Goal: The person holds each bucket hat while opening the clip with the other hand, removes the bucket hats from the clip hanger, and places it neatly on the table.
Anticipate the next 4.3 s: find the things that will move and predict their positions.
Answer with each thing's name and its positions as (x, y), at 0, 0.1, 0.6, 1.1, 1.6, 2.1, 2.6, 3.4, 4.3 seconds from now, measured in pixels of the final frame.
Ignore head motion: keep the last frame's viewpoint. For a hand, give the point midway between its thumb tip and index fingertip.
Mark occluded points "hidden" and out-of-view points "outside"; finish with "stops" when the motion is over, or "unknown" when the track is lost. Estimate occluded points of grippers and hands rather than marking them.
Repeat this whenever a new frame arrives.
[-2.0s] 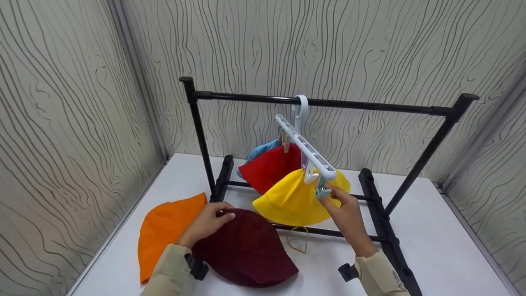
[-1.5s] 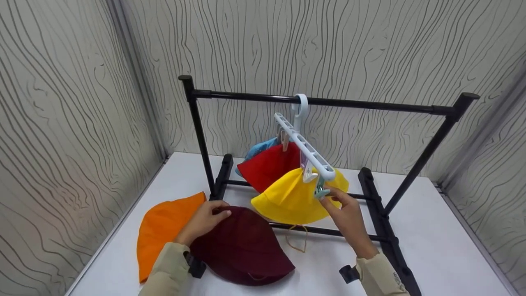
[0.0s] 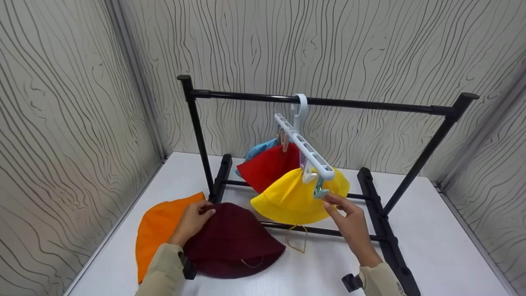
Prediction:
maroon bucket hat: (233, 241) (233, 241) (232, 243) (232, 245) (232, 246) (232, 248) (241, 257) stops
left hand: (222, 216) (222, 216) (219, 219) (218, 223) (217, 224) (217, 218) (231, 207) (258, 194) (286, 185)
right hand: (330, 206) (331, 207) (330, 209) (330, 211) (331, 211) (332, 210) (333, 209) (337, 198) (332, 175)

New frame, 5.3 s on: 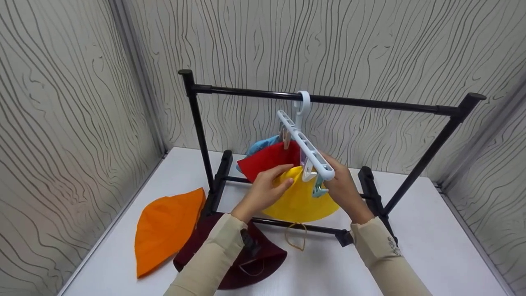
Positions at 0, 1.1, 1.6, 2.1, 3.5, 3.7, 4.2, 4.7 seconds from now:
right hand: (320, 164) (312, 169) (310, 166) (309, 160) (308, 164) stops

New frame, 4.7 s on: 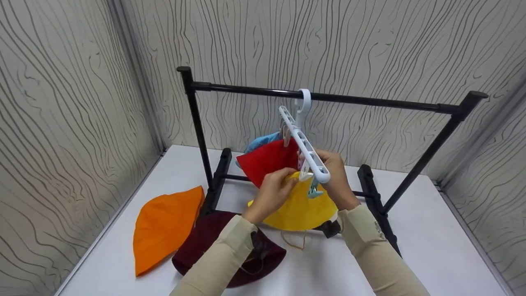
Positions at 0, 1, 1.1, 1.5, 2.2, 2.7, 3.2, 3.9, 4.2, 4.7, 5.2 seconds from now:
yellow bucket hat: (298, 206) (303, 213) (303, 213) (306, 216) (312, 225) (314, 232) (313, 237) (313, 241) (314, 242) stops
pale blue clip hanger: (302, 141) (304, 141) (304, 142) (304, 142) (288, 134) stops
left hand: (306, 184) (309, 190) (309, 191) (309, 193) (314, 202) (318, 209) (318, 216) (316, 221) stops
right hand: (308, 164) (311, 164) (311, 166) (312, 168) (329, 172) (337, 177) (342, 180) (346, 189) (345, 193) (345, 196) (345, 199)

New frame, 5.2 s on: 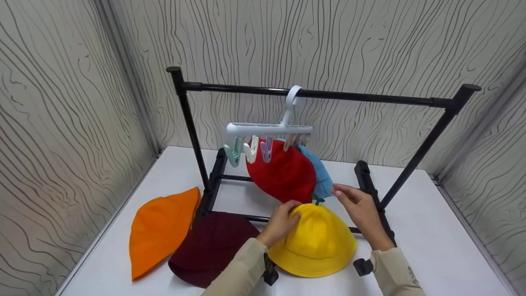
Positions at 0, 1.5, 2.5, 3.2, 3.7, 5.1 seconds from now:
pale blue clip hanger: (275, 129) (275, 129) (275, 129) (275, 129) (275, 129) (307, 133)
left hand: (310, 217) (307, 227) (303, 218) (298, 190) (284, 161) (294, 146)
right hand: (341, 196) (341, 201) (341, 201) (336, 191) (330, 182) (310, 155)

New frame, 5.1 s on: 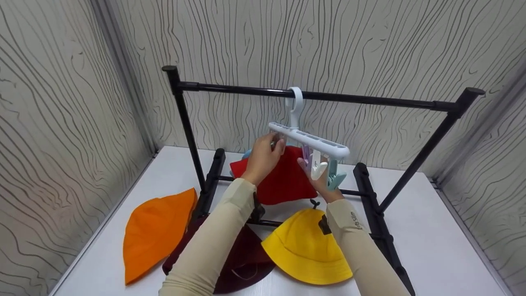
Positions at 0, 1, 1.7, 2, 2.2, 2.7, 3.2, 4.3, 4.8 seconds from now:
red bucket hat: (284, 177) (284, 180) (284, 180) (284, 181) (284, 182) (284, 182) (283, 183) (283, 188) (285, 183)
right hand: (308, 158) (304, 156) (304, 162) (305, 155) (303, 158) (300, 164) (301, 161) (297, 170) (304, 160)

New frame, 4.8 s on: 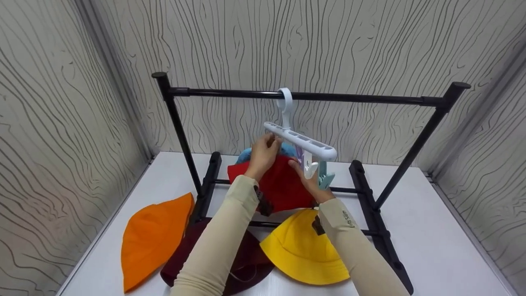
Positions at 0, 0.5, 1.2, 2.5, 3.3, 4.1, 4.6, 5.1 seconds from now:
red bucket hat: (279, 184) (281, 181) (290, 186) (314, 188) (330, 196) (335, 198) (339, 199) (349, 205)
pale blue clip hanger: (296, 139) (291, 140) (271, 144) stops
left hand: (288, 147) (282, 141) (274, 153) (272, 171) (270, 183) (272, 177) (276, 184) (276, 189)
right hand: (299, 161) (309, 166) (314, 164) (338, 170) (359, 175) (365, 179) (370, 181) (381, 187)

